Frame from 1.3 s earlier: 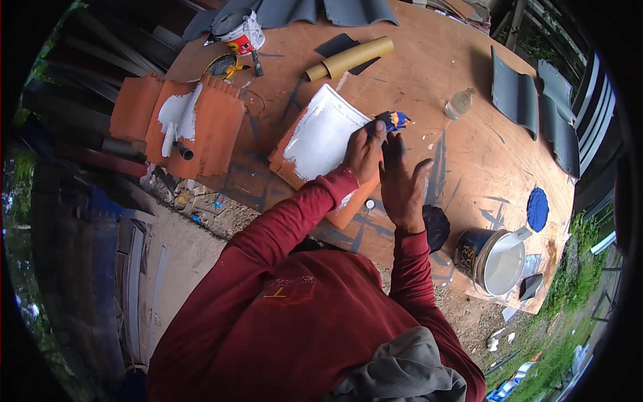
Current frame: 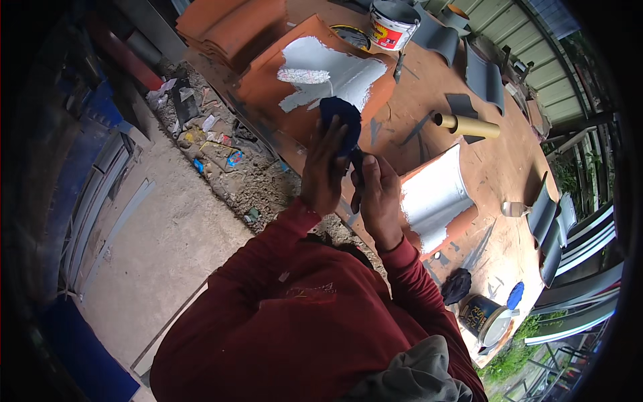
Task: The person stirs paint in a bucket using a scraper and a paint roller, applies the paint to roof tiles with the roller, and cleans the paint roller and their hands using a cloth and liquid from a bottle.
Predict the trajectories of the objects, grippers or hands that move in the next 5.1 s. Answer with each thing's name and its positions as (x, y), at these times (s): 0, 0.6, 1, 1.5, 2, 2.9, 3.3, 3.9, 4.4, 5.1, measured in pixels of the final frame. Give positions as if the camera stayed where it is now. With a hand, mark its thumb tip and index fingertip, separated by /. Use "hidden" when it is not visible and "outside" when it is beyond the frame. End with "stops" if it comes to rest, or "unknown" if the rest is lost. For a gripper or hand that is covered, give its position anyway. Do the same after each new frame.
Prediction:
blue and orange cloth: (342, 121) (340, 139) (327, 198) (348, 164) (359, 157) (350, 165) (337, 176) (225, 134) (200, 174) (220, 165)
paint roller with black handle: (332, 93) (317, 115) (320, 126) (346, 118) (393, 122) (351, 122) (340, 105) (304, 71) (417, 133) (382, 141)
left hand: (347, 160)/(352, 131) (342, 163)/(347, 142) (315, 191)/(334, 176) (318, 162)/(339, 154) (317, 130)/(329, 128) (346, 167)/(361, 158) (327, 167)/(340, 165) (206, 121)/(219, 118) (188, 164)/(197, 161) (212, 151)/(218, 152)
right hand: (372, 154)/(354, 163) (361, 177)/(350, 170) (375, 177)/(355, 176) (331, 193)/(346, 176) (334, 178)/(348, 165) (364, 172)/(369, 164) (368, 159)/(370, 147) (353, 99)/(352, 95) (464, 167)/(452, 147) (391, 200)/(391, 190)

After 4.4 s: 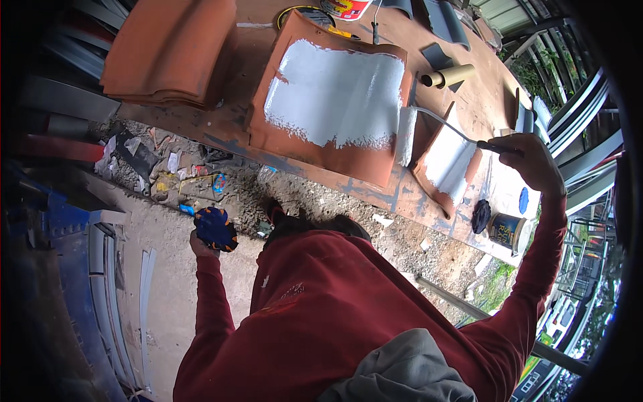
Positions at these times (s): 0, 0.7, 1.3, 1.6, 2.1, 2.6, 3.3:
blue and orange cloth: (215, 229) (226, 207) (225, 223) (228, 213) (239, 252) stops
paint roller with black handle: (457, 132) (428, 148) (408, 201) (411, 178) (350, 125) (307, 120) (395, 62)
left hand: (197, 225)/(204, 218) (210, 198)/(218, 195) (214, 209)/(222, 206) (219, 198)/(227, 199) (225, 241)/(232, 236) (226, 238)/(230, 234) (225, 228)/(237, 225)
right hand: (504, 160)/(491, 143) (451, 197)/(442, 184) (413, 250)/(410, 233) (442, 223)/(437, 207) (401, 146)/(395, 143) (369, 138)/(364, 135) (440, 73)/(435, 76)

